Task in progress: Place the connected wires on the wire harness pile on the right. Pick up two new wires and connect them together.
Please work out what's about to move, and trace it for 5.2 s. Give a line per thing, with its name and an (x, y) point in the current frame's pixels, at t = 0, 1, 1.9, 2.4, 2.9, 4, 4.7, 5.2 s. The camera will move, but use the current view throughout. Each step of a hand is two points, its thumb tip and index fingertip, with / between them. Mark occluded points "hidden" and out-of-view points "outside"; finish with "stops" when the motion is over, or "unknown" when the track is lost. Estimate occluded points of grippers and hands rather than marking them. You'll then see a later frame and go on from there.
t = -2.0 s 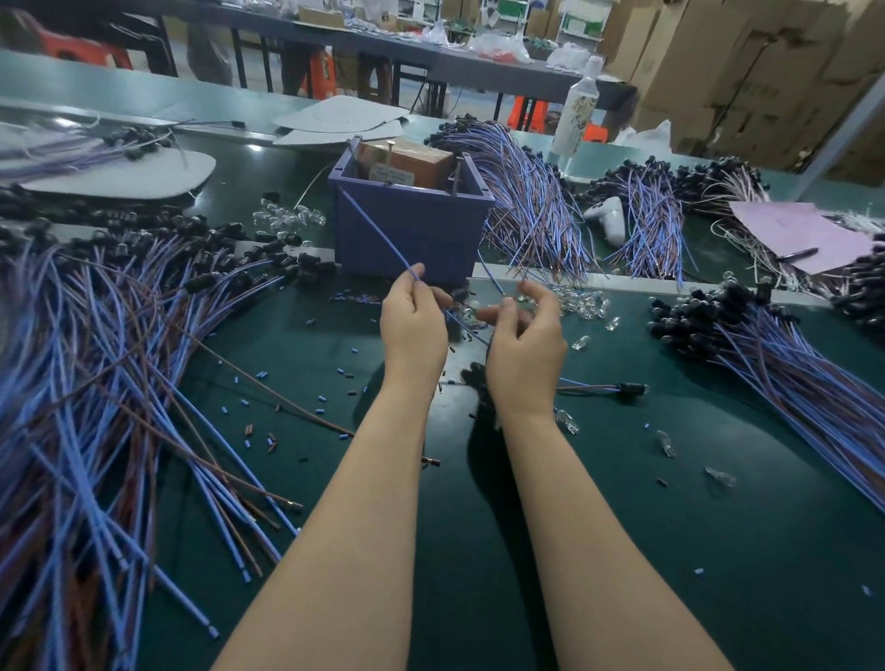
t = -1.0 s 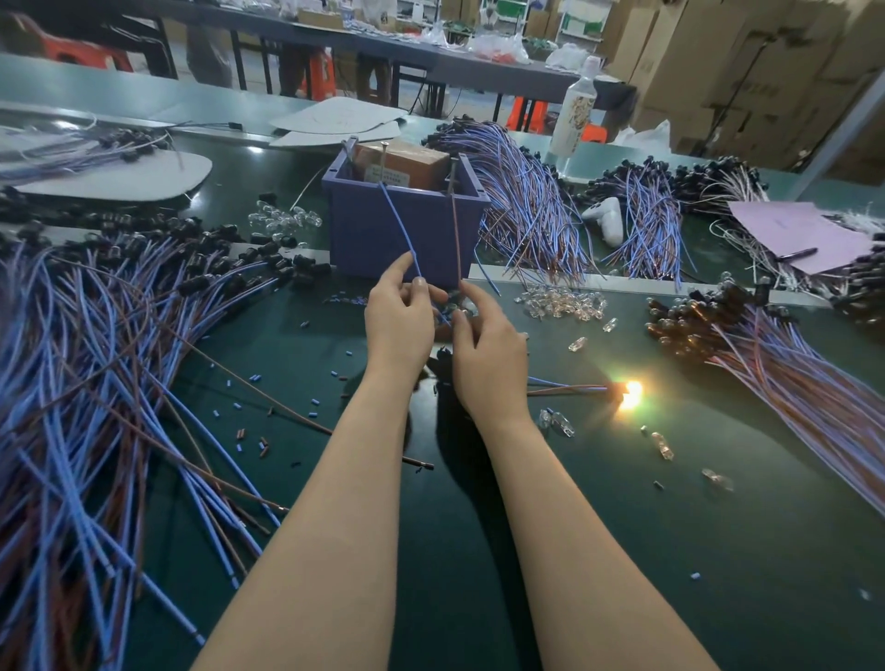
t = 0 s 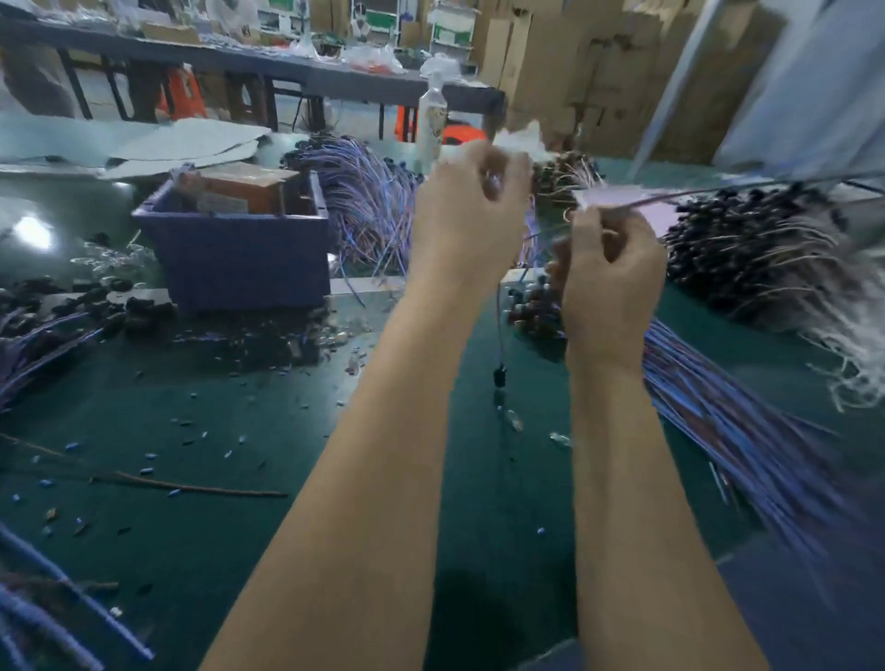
blue and brown wire pair with black bulb socket: (553, 232) (629, 351) hidden hidden hidden hidden hidden hidden
blue and brown wire pair with black bulb socket: hidden hidden hidden hidden (279, 359) (369, 306) (429, 317) (393, 329)
left hand: (528, 144)/(524, 169) (609, 326)/(616, 332) outside/(2, 228) outside/(2, 212) (333, 288)/(341, 354) (233, 306)/(253, 307) (173, 320)/(207, 314) (324, 308)/(334, 319)
right hand: (586, 206)/(570, 227) (643, 359)/(632, 351) unknown

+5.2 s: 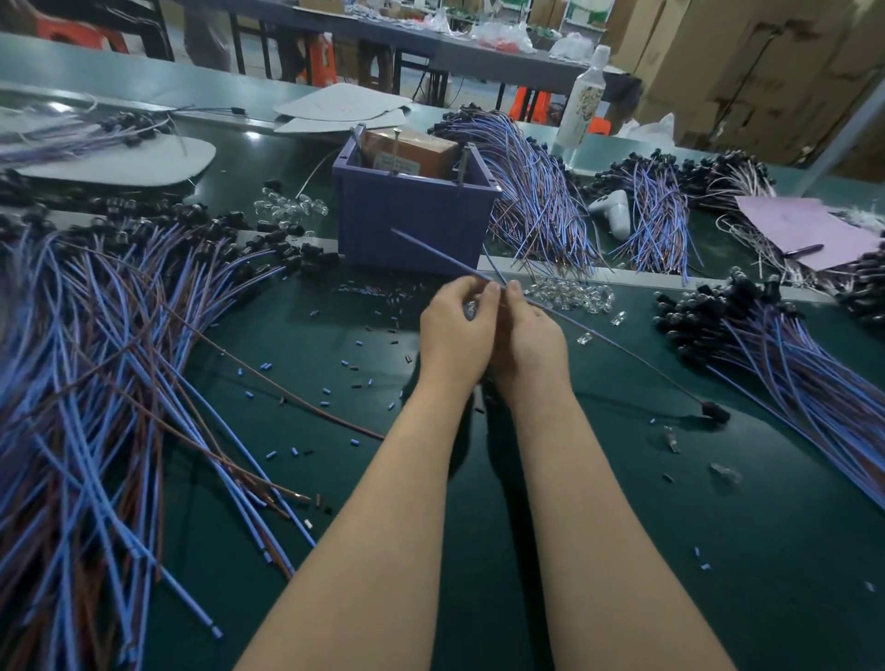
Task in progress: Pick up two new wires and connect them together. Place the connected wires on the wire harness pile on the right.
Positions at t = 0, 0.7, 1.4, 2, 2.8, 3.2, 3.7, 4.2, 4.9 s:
blue and brown wire pair with black bulb socket: (556, 314) (491, 322) (470, 329) (476, 338) (469, 336) (469, 336) (483, 331) (855, 211) (862, 404)
left hand: (491, 281)/(494, 293) (466, 283)/(468, 284) (430, 271)/(439, 277) (445, 271)/(452, 280) (442, 272)/(450, 280) (447, 271)/(455, 279) (458, 263)/(467, 262) (803, 155)/(758, 154) (796, 375)/(779, 362)
right hand: (503, 285)/(481, 293) (479, 299)/(468, 298) (510, 295)/(512, 273) (518, 312)/(522, 288) (483, 303)/(472, 269) (494, 302)/(490, 276) (480, 290)/(469, 278) (805, 191)/(772, 230) (860, 418)/(848, 407)

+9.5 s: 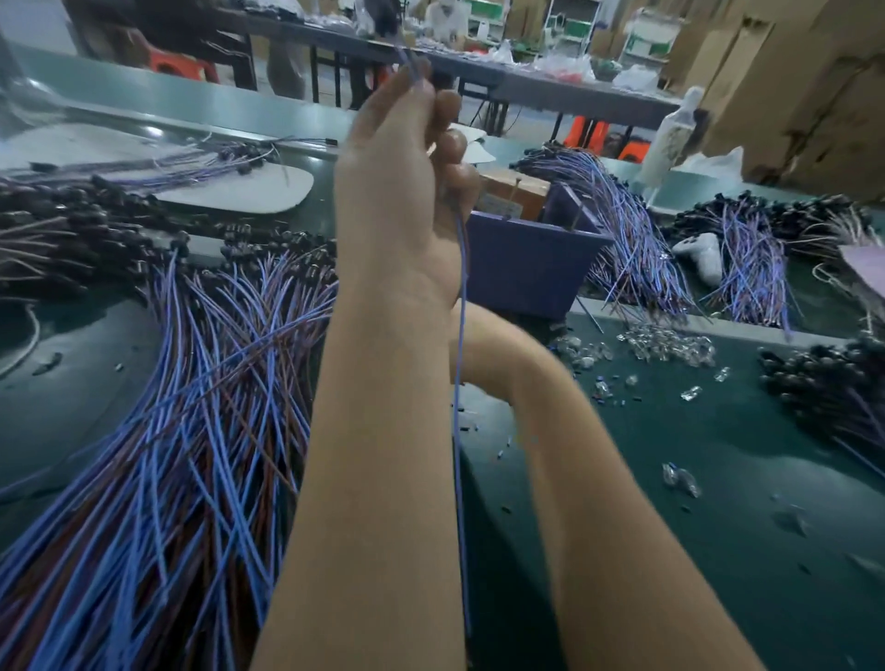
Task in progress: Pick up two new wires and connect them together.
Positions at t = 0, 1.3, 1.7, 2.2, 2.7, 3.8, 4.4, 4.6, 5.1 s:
blue and brown wire pair with black bulb socket: (460, 318) (730, 358) (757, 367) (768, 409) (617, 349) (589, 385) (578, 393) stops
left hand: (436, 104)/(440, 84) (558, 345)/(562, 354) (575, 339)/(579, 354) (564, 335)/(564, 325) (504, 283)/(526, 298) (554, 323)/(551, 313) (546, 331)/(545, 317) (547, 332)/(547, 320) (551, 331)/(552, 327)
right hand: (424, 366)/(395, 353) (663, 336)/(654, 343) (626, 335)/(626, 342) (634, 333)/(635, 338) (641, 314)/(620, 319) (607, 354)/(605, 329) (579, 365)/(572, 335) stops

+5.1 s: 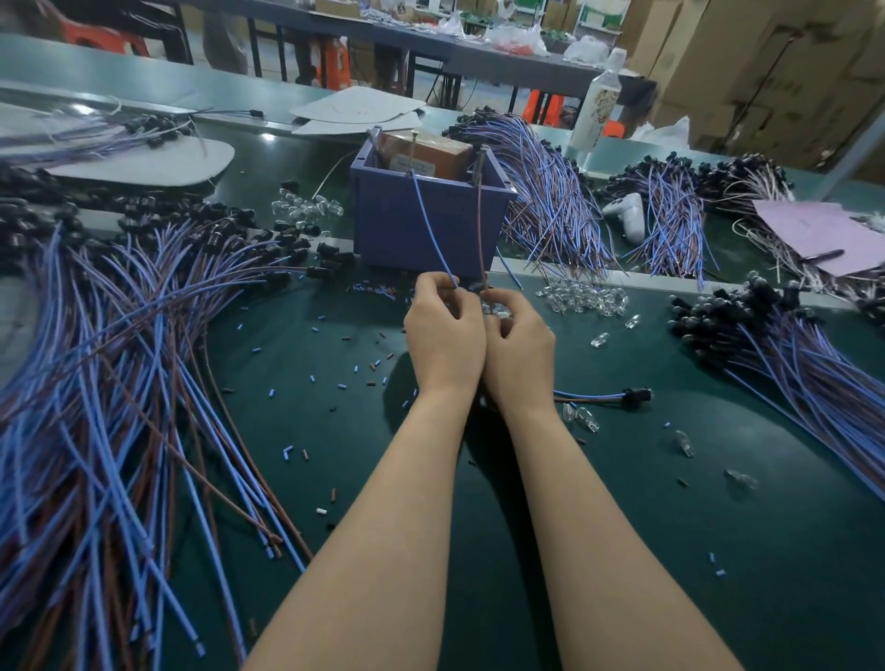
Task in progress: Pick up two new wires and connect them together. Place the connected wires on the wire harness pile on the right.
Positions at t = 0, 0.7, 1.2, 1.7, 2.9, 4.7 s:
blue and brown wire pair with black bulb socket: (485, 346) (486, 346) (484, 345) (493, 339) (872, 418) hidden
left hand: (458, 286)/(457, 282) (459, 287)/(460, 278) (458, 287)/(461, 276) (464, 266)/(469, 273) (824, 389)/(802, 377) (504, 223)/(512, 275)
right hand: (488, 318)/(479, 293) (486, 318)/(474, 299) (482, 314)/(472, 299) (482, 312)/(464, 289) (872, 427)/(857, 418) (534, 261)/(520, 262)

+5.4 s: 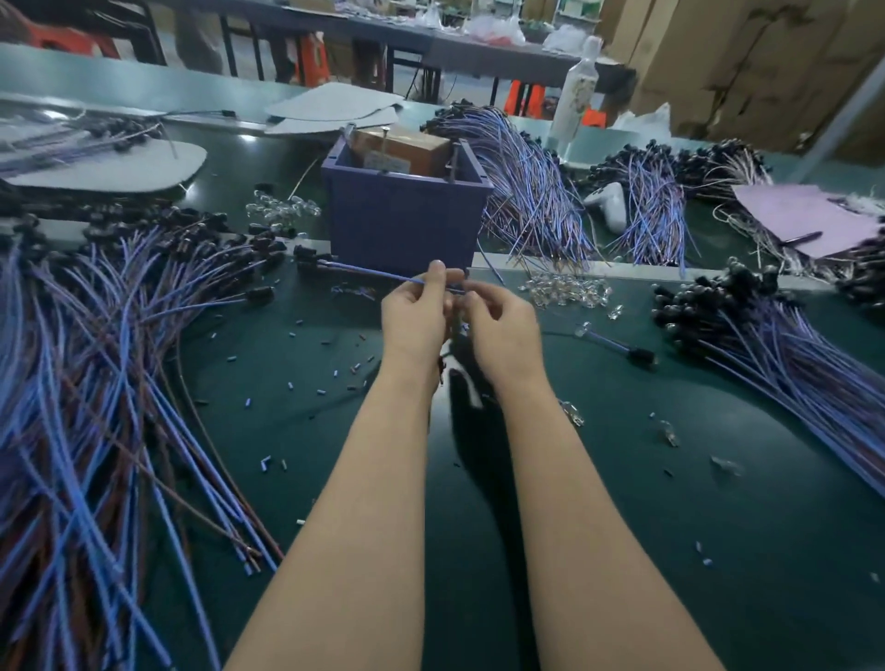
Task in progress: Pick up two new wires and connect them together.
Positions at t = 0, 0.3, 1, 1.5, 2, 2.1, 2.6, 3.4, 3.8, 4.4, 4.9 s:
blue and brown wire pair with black bulb socket: (473, 295) (540, 294) (615, 322) (563, 331) (491, 324) (492, 324) (457, 332) (462, 342) stops
left hand: (434, 263)/(460, 277) (420, 264)/(449, 271) (345, 280)/(333, 264) (459, 265)/(472, 273) (456, 268)/(464, 272) (450, 273)/(460, 278) (414, 272)/(434, 263) (410, 273)/(388, 236) (415, 267)/(391, 224) (417, 263)/(395, 221) (421, 260)/(404, 232)
right hand: (474, 296)/(460, 285) (515, 292)/(518, 279) (523, 283)/(513, 281) (487, 280)/(487, 282) (469, 289)/(456, 293) (481, 287)/(468, 290) (445, 303)/(432, 296) (478, 308)/(476, 284) stops

